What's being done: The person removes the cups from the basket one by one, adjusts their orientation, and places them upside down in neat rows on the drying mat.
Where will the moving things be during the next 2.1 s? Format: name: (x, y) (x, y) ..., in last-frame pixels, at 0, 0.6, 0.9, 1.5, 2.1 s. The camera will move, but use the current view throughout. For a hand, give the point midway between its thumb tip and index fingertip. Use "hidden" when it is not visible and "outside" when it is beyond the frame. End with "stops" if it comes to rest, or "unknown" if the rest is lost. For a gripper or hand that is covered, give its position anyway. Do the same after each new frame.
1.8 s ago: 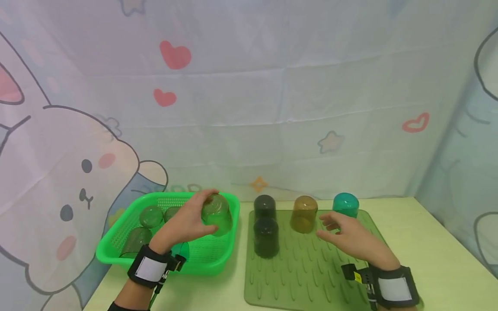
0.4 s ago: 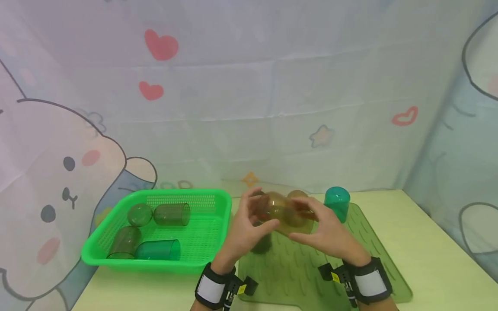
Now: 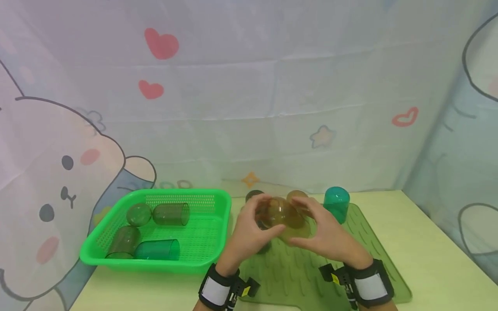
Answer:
amber plastic cup: (286, 218) (291, 222) (299, 223) (301, 235) (301, 235)
left hand: (283, 206) (291, 211) (283, 226) (248, 239) (246, 254)
right hand: (292, 214) (293, 212) (301, 212) (305, 221) (306, 222)

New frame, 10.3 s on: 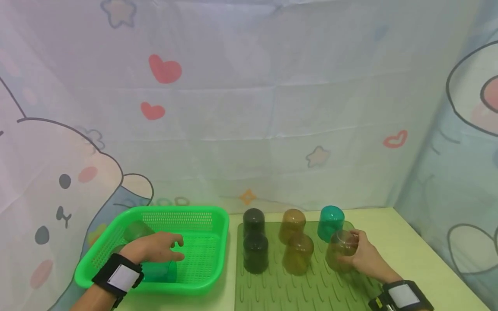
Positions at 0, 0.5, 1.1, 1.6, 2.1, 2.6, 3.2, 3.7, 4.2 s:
teal plastic cup: (157, 272) (157, 272) (155, 271) (167, 267) (186, 249) (198, 231) (241, 235) (273, 246) (277, 249)
left hand: (197, 247) (192, 249) (179, 258) (192, 253) (206, 235) (210, 221) (241, 223) (265, 230) (266, 231)
right hand: (343, 236) (345, 234) (339, 239) (340, 239) (337, 241) (334, 235) (311, 236) (292, 239) (290, 244)

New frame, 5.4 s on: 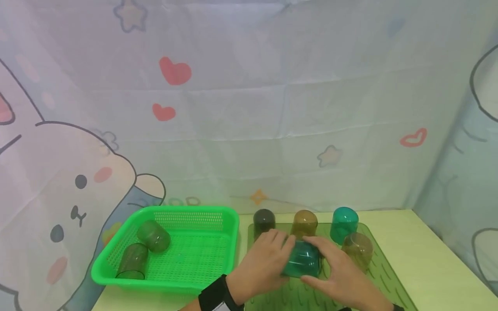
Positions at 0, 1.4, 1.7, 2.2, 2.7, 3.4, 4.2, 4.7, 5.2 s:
teal plastic cup: (297, 258) (273, 286) (272, 287) (269, 287) stops
pale pink translucent cup: (153, 236) (153, 236) (153, 236) (153, 236) (153, 236) (153, 236) hidden hidden (165, 235)
left hand: (296, 250) (278, 276) (278, 276) (273, 275) (272, 271) (243, 261) (197, 238) (180, 234) (181, 227)
right hand: (302, 247) (337, 239) (337, 239) (338, 239) (338, 240) (332, 242) (331, 249) (332, 252) (338, 254)

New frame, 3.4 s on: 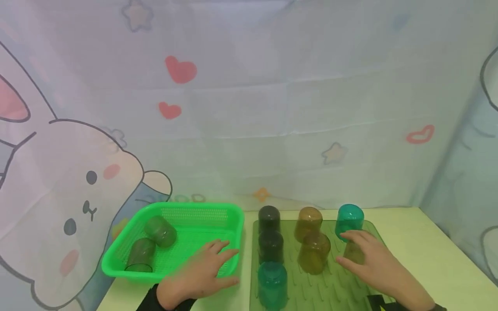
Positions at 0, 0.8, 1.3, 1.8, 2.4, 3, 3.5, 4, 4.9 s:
pale pink translucent cup: (160, 232) hidden hidden (171, 230) (181, 228) (192, 225) (204, 221) (231, 229) (283, 248)
left hand: (248, 256) (203, 233) (186, 230) (187, 223) unknown
right hand: (336, 238) (335, 245) (337, 248) (342, 251) (341, 251) (332, 248) (332, 246) (326, 246) (302, 250)

